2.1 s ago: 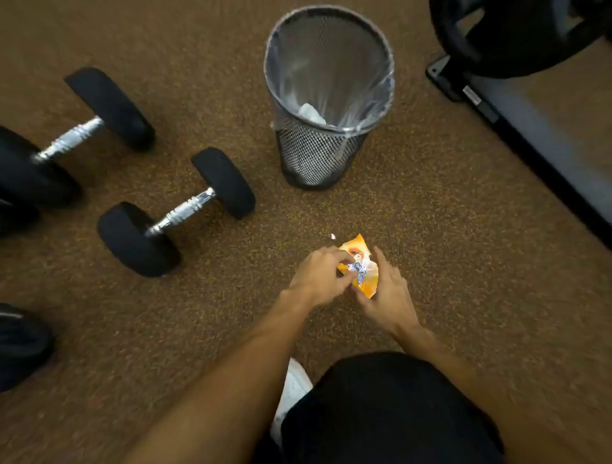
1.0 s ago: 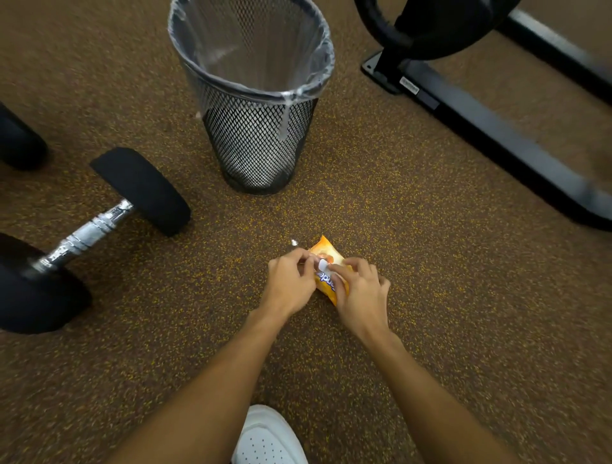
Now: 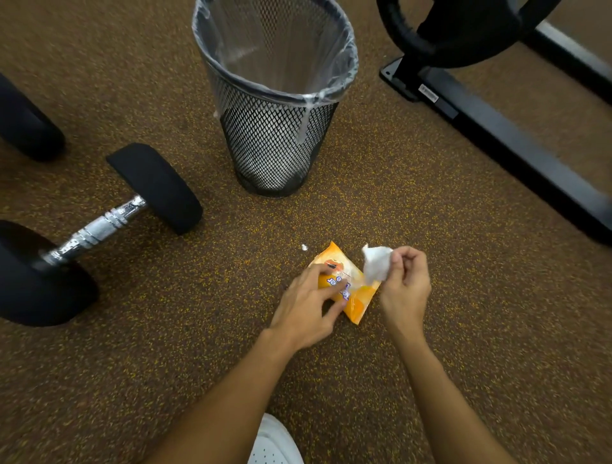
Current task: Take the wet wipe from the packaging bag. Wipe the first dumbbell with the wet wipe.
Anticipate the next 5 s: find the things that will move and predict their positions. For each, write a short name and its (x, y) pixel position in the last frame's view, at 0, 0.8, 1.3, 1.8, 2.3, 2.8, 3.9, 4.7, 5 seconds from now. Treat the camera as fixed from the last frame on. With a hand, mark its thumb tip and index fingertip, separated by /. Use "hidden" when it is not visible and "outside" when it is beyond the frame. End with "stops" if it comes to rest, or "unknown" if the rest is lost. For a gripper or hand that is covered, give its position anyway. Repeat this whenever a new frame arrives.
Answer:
white wet wipe: (377, 262) (241, 235) (145, 247) (92, 238) (65, 253) (59, 263) stops
left hand: (347, 300)/(346, 280) (227, 229)/(223, 219) (128, 229)/(130, 227) outside outside outside outside outside outside
right hand: (395, 255)/(391, 253) (252, 221)/(251, 213) (141, 224)/(135, 211) (97, 213)/(86, 211) (52, 240)/(58, 238) (53, 248)/(39, 242) (55, 250)/(45, 243) (65, 254)/(54, 247) (61, 254)/(49, 245)

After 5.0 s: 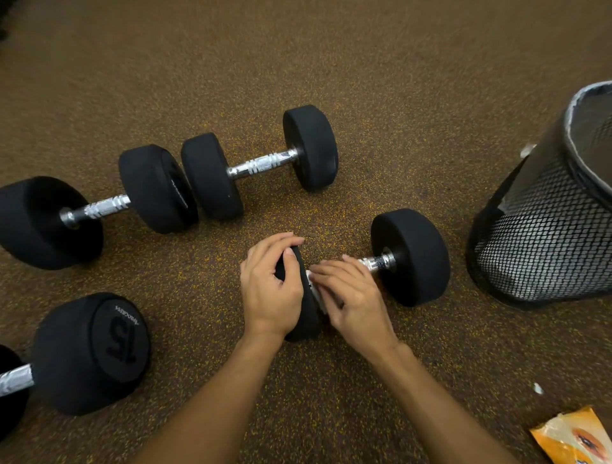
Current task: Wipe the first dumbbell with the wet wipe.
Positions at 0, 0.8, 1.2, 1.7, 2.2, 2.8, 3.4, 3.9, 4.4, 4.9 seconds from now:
white wet wipe: (316, 291) (317, 292) (317, 292) (320, 291) (330, 289) (333, 289) (330, 288) (318, 291) (336, 286) (338, 288)
right hand: (319, 284)/(314, 274) (323, 283)/(317, 275) (318, 280)/(314, 272) (316, 282)/(312, 275) (328, 280)/(325, 272) (330, 277)/(327, 270) (332, 279)/(328, 269) (319, 279)/(313, 270) (333, 274)/(330, 265) (335, 279)/(331, 269)

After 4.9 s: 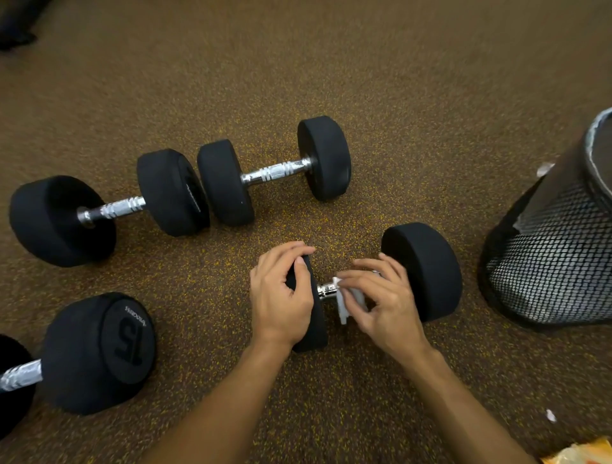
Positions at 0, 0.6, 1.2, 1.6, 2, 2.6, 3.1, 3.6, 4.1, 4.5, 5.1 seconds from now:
white wet wipe: (347, 299) (336, 301) (329, 300) (328, 297) (337, 296) (332, 296) (330, 295) (333, 302) (338, 299) (336, 297) (345, 291)
right hand: (344, 291)/(341, 280) (336, 292)/(333, 283) (324, 284)/(318, 280) (323, 281)/(318, 285) (334, 276)/(328, 281) (333, 275)/(328, 287) (328, 276)/(325, 287) (329, 283)/(321, 280) (335, 280)/(326, 277) (333, 279)/(325, 279) (342, 272)/(335, 274)

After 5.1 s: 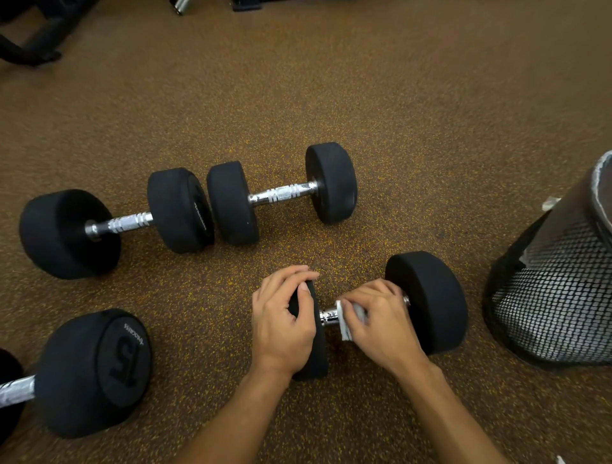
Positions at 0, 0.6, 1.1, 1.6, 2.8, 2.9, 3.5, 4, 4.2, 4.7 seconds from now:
white wet wipe: (347, 318) (332, 315) (332, 321) (326, 319) (326, 321) (334, 316) (338, 323) (329, 323) (332, 317) (339, 315)
right hand: (345, 298)/(338, 300) (327, 301)/(326, 314) (336, 323)/(327, 302) (332, 319)/(328, 300) (331, 320)/(326, 299) (340, 319)/(334, 298) (345, 314)/(333, 298) (334, 310)/(325, 297) (339, 320)/(329, 298) (346, 316)/(335, 295)

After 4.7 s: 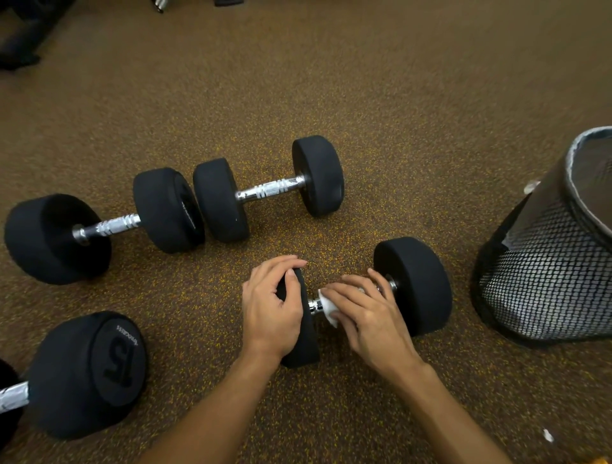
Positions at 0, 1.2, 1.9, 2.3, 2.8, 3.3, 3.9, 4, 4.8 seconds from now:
white wet wipe: (329, 306) (343, 306) (343, 306) (344, 303) (335, 301) (345, 302) (342, 302) (348, 301) (339, 304)
right hand: (336, 307)/(325, 287) (349, 295)/(341, 284) (349, 293)/(340, 284) (350, 298)/(343, 282) (344, 306)/(336, 287) (353, 292)/(346, 282) (351, 307)/(344, 286) (355, 301)/(350, 283) (342, 310)/(340, 287)

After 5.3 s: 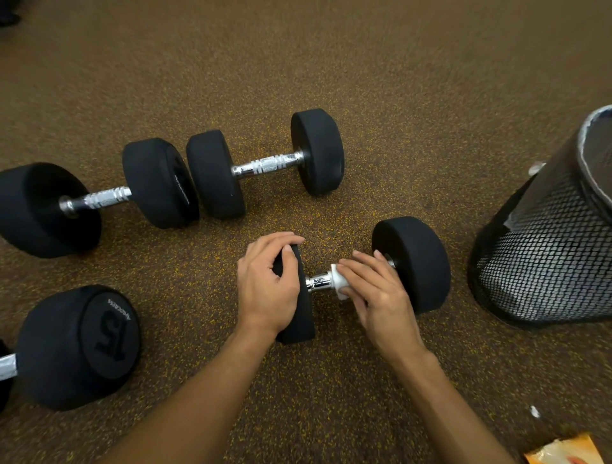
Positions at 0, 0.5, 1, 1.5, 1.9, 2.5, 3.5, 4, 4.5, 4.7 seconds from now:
white wet wipe: (340, 280) (329, 286) (342, 284) (353, 285) (353, 285) (365, 277) (368, 272) (365, 278) (369, 286) (366, 280)
left hand: (285, 244)/(303, 240) (286, 244)/(304, 239) (285, 244)/(303, 239) (289, 246)/(303, 239) (312, 255)/(327, 238) (361, 270)/(356, 263) (366, 261)/(363, 274) (362, 269)/(361, 267) (363, 276)/(365, 263) (362, 283)/(364, 266)
right hand: (346, 283)/(342, 263) (335, 282)/(325, 265) (351, 280)/(342, 260) (375, 284)/(368, 257) (402, 225)/(393, 217) (408, 224)/(397, 219) stops

